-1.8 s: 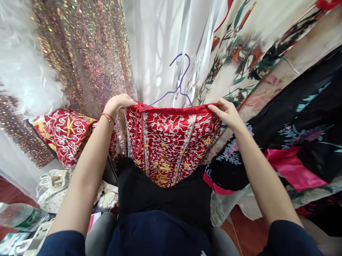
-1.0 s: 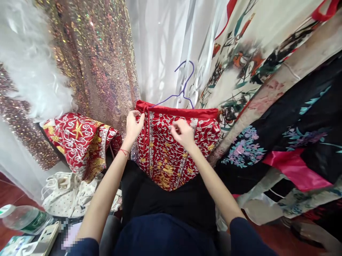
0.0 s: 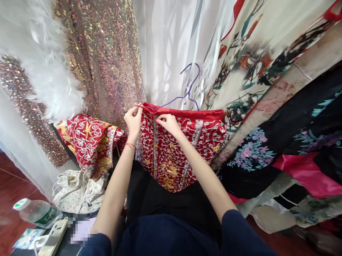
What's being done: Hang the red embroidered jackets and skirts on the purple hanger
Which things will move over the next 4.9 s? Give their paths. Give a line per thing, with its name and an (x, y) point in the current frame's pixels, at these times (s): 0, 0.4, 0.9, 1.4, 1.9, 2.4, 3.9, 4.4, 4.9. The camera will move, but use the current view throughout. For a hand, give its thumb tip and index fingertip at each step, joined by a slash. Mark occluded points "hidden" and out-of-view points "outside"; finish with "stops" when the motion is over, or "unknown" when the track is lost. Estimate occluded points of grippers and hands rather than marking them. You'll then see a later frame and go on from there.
left hand: (142, 108)/(145, 109) (155, 121)/(153, 121) (156, 123)/(153, 124) (144, 114)/(144, 115) (141, 111)/(140, 111) (144, 109)/(148, 108) (156, 108)/(153, 108) (150, 105)/(147, 104) (157, 114)/(154, 109)
right hand: (156, 119)/(157, 122) (153, 116)/(150, 117) (152, 119)/(150, 117) (164, 114)/(162, 114) (175, 114)/(170, 113) (168, 110)/(166, 107) (213, 118)/(217, 117) (222, 109)/(221, 111) (186, 115)/(183, 114)

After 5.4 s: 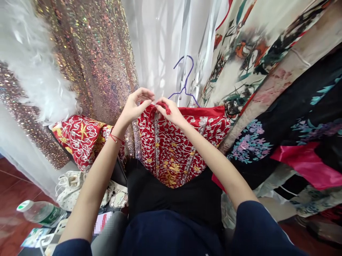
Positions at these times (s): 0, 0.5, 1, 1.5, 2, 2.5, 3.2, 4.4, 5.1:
red and gold embroidered jacket: (83, 141) (83, 141) (83, 141) (83, 141) (83, 141) (83, 141) (83, 141) (72, 146) (73, 146)
left hand: (150, 100)/(152, 98) (150, 112)/(151, 112) (144, 112)/(144, 114) (150, 118)/(147, 121) (145, 111)/(141, 118) (153, 114)/(154, 109) (156, 118)/(162, 110) (99, 165)/(85, 155) (88, 159)/(84, 160)
right hand: (155, 106)/(155, 107) (161, 108)/(165, 112) (167, 116)/(167, 119) (165, 114)/(167, 117) (171, 114)/(169, 117) (164, 112)/(161, 110) (163, 102)/(162, 106) (101, 146)/(90, 135) (105, 135)/(104, 129)

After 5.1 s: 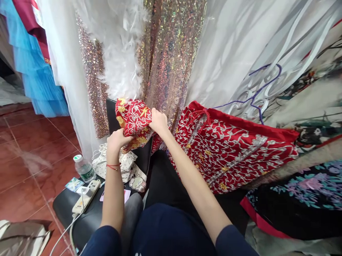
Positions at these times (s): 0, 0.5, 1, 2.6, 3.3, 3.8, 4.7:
red and gold embroidered jacket: (135, 121) (140, 125) (136, 120) (168, 121) (168, 129) (172, 115) (185, 115)
left hand: (133, 137)/(128, 136) (131, 133)/(129, 134) (125, 120)/(106, 107) unknown
right hand: (152, 120)/(151, 114) (158, 124)/(160, 116) (146, 101)/(143, 99) (178, 94)/(174, 99) (172, 93)/(174, 91) unknown

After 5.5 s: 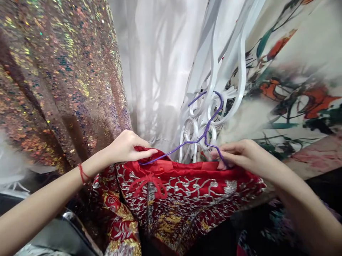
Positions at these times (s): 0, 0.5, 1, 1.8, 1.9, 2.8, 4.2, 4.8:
red embroidered skirt: (190, 199) (190, 203) (187, 205) (190, 204) (192, 203) (189, 201) (191, 208) (197, 205)
red and gold embroidered jacket: (115, 199) (119, 180) (165, 151) (117, 174) (117, 173) (115, 142) (90, 159) (132, 186)
purple hanger: (204, 138) (201, 139) (200, 139) (198, 137) (198, 136) (198, 136) (199, 138) (197, 136)
left hand: (155, 152)/(143, 159) (195, 133)/(173, 143) (196, 136)/(174, 146) (135, 140)/(118, 138) (135, 137)/(124, 138) (104, 107)/(109, 107) (27, 97)/(49, 92) (150, 196)/(135, 192)
right hand: (209, 152)/(212, 163) (200, 161)/(196, 162) (191, 158)/(200, 167) (205, 155)/(204, 159) (205, 153)/(204, 160) (202, 152)/(199, 154) (204, 151)/(201, 153) (202, 153)/(201, 157)

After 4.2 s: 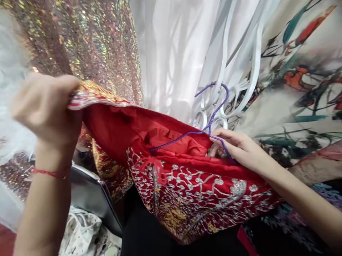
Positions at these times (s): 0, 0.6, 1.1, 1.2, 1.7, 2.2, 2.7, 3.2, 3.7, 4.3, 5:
red embroidered skirt: (198, 193) (204, 192) (207, 193) (207, 194) (208, 194) (200, 197) stops
red and gold embroidered jacket: (118, 135) (146, 161) (150, 176) (149, 175) (146, 176) (148, 177) (146, 169) (148, 170) (154, 166) (151, 167) (154, 171)
purple hanger: (208, 128) (207, 126) (206, 127) (205, 127) (208, 127) (206, 117) stops
left hand: (84, 91)/(92, 88) (159, 168)/(148, 166) (199, 141)/(190, 142) (199, 138)/(192, 141) (198, 140)/(186, 144) (238, 135)/(230, 131) (227, 136)/(219, 139) (229, 150)/(222, 141) (262, 178)/(255, 161) (255, 166)/(253, 147) (278, 185)/(267, 178)
right hand: (210, 138)/(208, 142) (208, 140)/(208, 146) (209, 146)/(210, 151) (208, 149)/(209, 151) (210, 160)/(213, 165) (237, 135)/(231, 138) (237, 168)/(230, 173) (285, 163)/(275, 169) (274, 169)/(269, 172) (295, 165)/(278, 162) (295, 195)/(285, 188)

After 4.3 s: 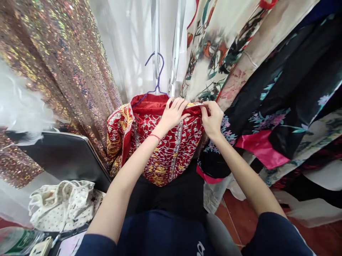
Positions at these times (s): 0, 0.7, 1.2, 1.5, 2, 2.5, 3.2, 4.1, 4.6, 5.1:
red and gold embroidered jacket: (124, 128) (125, 129) (160, 106) (157, 110) (154, 112) (155, 110) (188, 117) (178, 133) (177, 139) (176, 140)
left hand: (189, 114)/(189, 103) (195, 119)/(194, 118) (191, 107)/(198, 97) (191, 115)/(194, 106) (190, 116)/(189, 112) (188, 115)/(189, 106) (178, 129)/(181, 116) (181, 143)/(182, 145) (172, 145)/(175, 144) (181, 157)/(179, 149)
right hand: (203, 106)/(199, 108) (202, 122)/(202, 122) (220, 112)/(218, 122) (200, 130)/(201, 130) (202, 128)/(200, 130) (205, 128)/(202, 128) (226, 105)/(220, 112) (178, 156)/(174, 151) (193, 113)/(182, 119) (186, 114)/(186, 119)

